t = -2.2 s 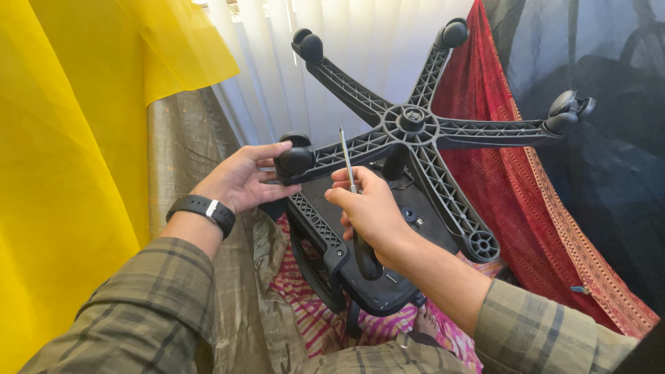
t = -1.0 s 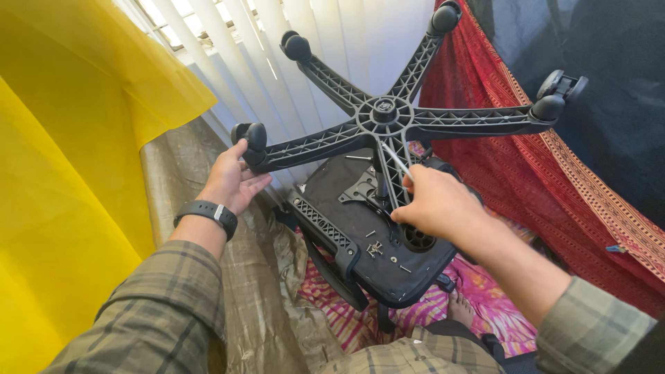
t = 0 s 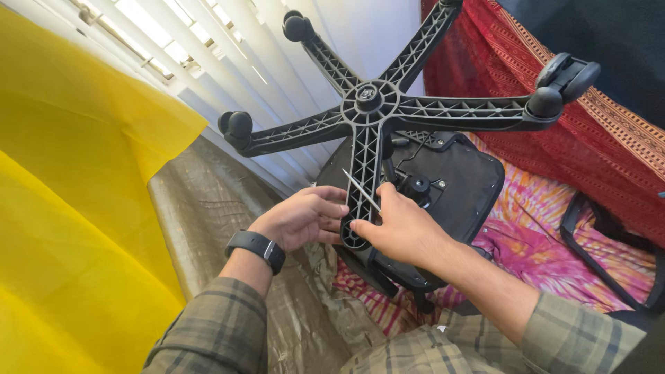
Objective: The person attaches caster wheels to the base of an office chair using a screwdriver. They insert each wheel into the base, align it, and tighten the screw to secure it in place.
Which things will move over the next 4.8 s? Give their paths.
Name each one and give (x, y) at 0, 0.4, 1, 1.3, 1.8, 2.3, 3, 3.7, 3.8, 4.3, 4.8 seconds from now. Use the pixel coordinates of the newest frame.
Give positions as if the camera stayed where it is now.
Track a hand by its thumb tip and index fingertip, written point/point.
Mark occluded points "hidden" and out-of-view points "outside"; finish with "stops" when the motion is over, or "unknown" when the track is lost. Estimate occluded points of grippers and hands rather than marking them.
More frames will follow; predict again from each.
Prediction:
black five-legged chair base: (369, 103) (371, 114) (371, 118) (371, 129) (356, 125) (359, 124) (356, 127) stops
large black-handled screwdriver: (390, 220) (413, 223) (507, 189) (461, 189) (363, 260) (351, 252) (343, 250) (351, 255) (350, 255) (333, 256) (313, 248)
black twin-wheel caster: (235, 126) (235, 126) (235, 126) (259, 200) (269, 203) (276, 206) (269, 207) (275, 207) (275, 207) (282, 213) (276, 208)
left hand: (343, 208)/(349, 196) (368, 223)/(367, 213) (274, 220)/(274, 215) (288, 226)/(274, 187) (299, 232)/(288, 204) (292, 234)/(297, 207) (294, 236)/(294, 210) (294, 229)/(295, 205) (293, 229)/(296, 205) (286, 229)/(296, 204) (286, 234)/(282, 206)
right hand: (357, 226)/(382, 202) (376, 234)/(396, 212) (483, 205)/(478, 185) (446, 203)/(448, 190) (360, 274)/(349, 251) (357, 267)/(337, 237) (355, 270)/(333, 236) (356, 271)/(337, 239) (354, 269)/(337, 241) (329, 271)/(313, 245) (314, 262)/(303, 231)

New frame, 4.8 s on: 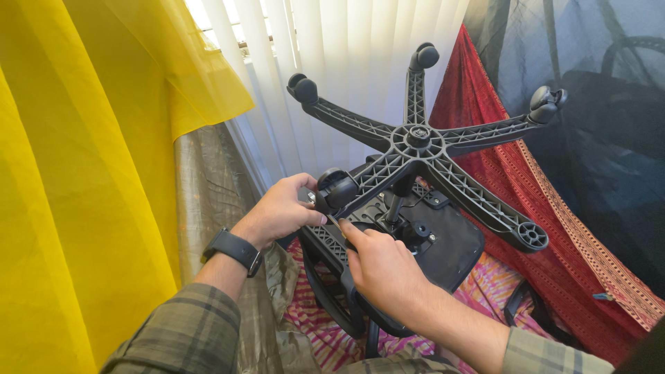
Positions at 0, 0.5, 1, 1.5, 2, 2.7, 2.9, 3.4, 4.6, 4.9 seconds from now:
large black-handled screwdriver: (350, 239) (345, 236) (344, 234) (345, 233) (348, 236) (341, 233) (342, 233) (365, 248) (350, 244) (358, 243)
black twin-wheel caster: (337, 189) (332, 187) (329, 184) (325, 182) (326, 183) (318, 180) (317, 180) (324, 184) (326, 190) (321, 177)
left hand: (323, 220)/(322, 194) (333, 212)/(323, 185) (332, 209)/(315, 187) (329, 206)/(312, 189) (327, 209)/(309, 193) (324, 204)/(302, 191) (325, 202)/(301, 191) (324, 209)/(311, 195) (333, 210)/(314, 185) (333, 199)/(322, 179)
right hand: (350, 251)/(343, 221) (346, 253)/(338, 222) (344, 250)/(335, 217) (347, 245)/(335, 216) (352, 248)/(338, 216) (355, 250)/(336, 213) (347, 247)/(334, 215) (365, 261)/(351, 228) (345, 252)/(344, 216) (349, 251)/(348, 217)

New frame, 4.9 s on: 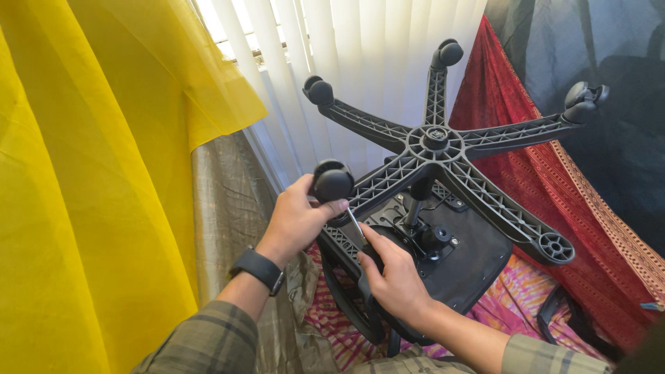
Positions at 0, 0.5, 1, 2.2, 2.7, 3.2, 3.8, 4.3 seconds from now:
large black-handled screwdriver: (369, 247) (422, 227) (439, 218) (373, 177) (384, 191) (390, 207) (383, 215) (378, 215)
black twin-wheel caster: (332, 182) (281, 137) (295, 145) (346, 183) (349, 191) (354, 199) (351, 211) (347, 209)
left hand: (344, 203)/(333, 184) (277, 131)/(304, 137) (320, 159)/(305, 152) (342, 201)/(343, 194) (330, 183)/(336, 201) (332, 189)/(342, 212) (333, 200)/(341, 217) (326, 200)/(337, 213)
right hand: (361, 255)/(359, 222) (414, 220)/(410, 202) (423, 212)/(430, 202) (341, 168)/(349, 175) (343, 177)/(352, 197) (347, 186)/(348, 207) (348, 194)/(351, 203) (341, 195)/(342, 209)

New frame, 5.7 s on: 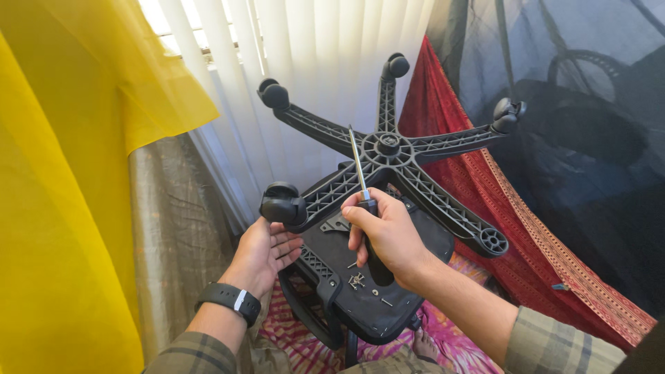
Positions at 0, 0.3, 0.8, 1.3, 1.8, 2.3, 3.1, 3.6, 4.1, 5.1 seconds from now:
black five-legged chair base: (387, 149) (385, 154) (390, 149) (393, 148) (390, 151) (395, 149) (377, 153) (372, 150) (376, 143) (362, 149)
large black-handled screwdriver: (369, 208) (393, 205) (395, 201) (461, 193) (475, 178) (448, 206) (514, 122) (529, 140) (519, 157) (476, 195)
black twin-wheel caster: (282, 205) (278, 204) (281, 196) (276, 194) (360, 243) (277, 179) (216, 120) stops
left hand: (271, 212)/(288, 225) (267, 203)/(283, 219) (310, 205)/(286, 201) (303, 217)/(289, 206) (389, 275)/(355, 258) (302, 211)/(284, 194) (402, 206)/(361, 215) (395, 212)/(365, 212) (384, 207)/(359, 199) (319, 225)/(305, 211)
right hand: (346, 208)/(345, 212) (372, 205)/(371, 207) (374, 203)/(375, 203) (448, 218)/(463, 189) (478, 194)/(479, 172) (439, 219)/(460, 224) (498, 137)/(505, 135) (503, 131)/(505, 149) (499, 135)/(502, 160) (455, 184)/(461, 211)

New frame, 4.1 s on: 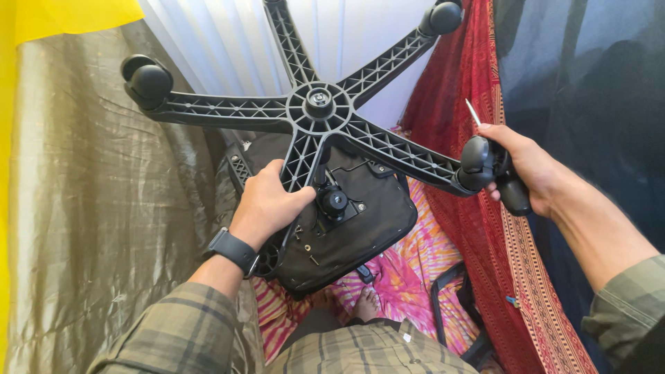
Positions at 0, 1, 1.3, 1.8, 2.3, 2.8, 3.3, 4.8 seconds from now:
black five-legged chair base: (319, 107) (293, 112) (292, 127) (292, 118) (292, 110) (294, 113) (287, 121) (245, 158)
large black-handled screwdriver: (498, 161) (418, 200) (378, 226) (376, 217) (368, 198) (368, 195) (354, 203) (371, 184)
left hand: (309, 188)/(292, 170) (237, 191)/(234, 170) (222, 193)/(214, 169) (231, 188)/(223, 166) (232, 175)/(224, 161) (239, 181)/(229, 165) (235, 189)/(222, 170) (200, 218)/(188, 197)
right hand: (483, 125)/(477, 160) (393, 181)/(393, 216) (358, 212)/(365, 232) (354, 214)/(365, 231) (346, 207)/(354, 208) (351, 212)/(357, 213) (346, 221)/(346, 213) (362, 201)/(366, 209)

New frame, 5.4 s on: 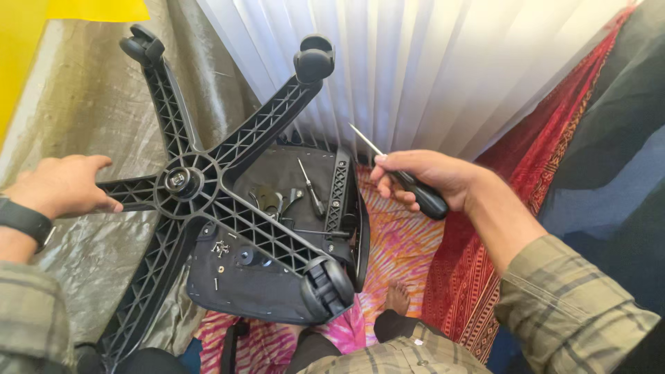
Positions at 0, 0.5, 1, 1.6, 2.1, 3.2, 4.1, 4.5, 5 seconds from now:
large black-handled screwdriver: (400, 175) (451, 215) (469, 245) (505, 236) (496, 221) hidden (449, 186) (457, 183) (472, 180)
black twin-wheel caster: hidden hidden hidden hidden hidden hidden (437, 176) (474, 161) (459, 165)
left hand: (122, 207)/(109, 161) outside outside/(373, 356) (461, 297)/(434, 288) (493, 268)/(475, 269) (455, 234)/(451, 236) (473, 253)/(468, 263) (451, 249)/(445, 267) (452, 250)/(446, 265)
right hand: (383, 159)/(379, 179) (436, 208)/(437, 212) (457, 244)/(463, 253) (495, 240)/(495, 247) (487, 227)/(490, 232) (416, 164)/(420, 164) (440, 164)/(439, 171) (463, 162)/(453, 166) (470, 154)/(454, 161)

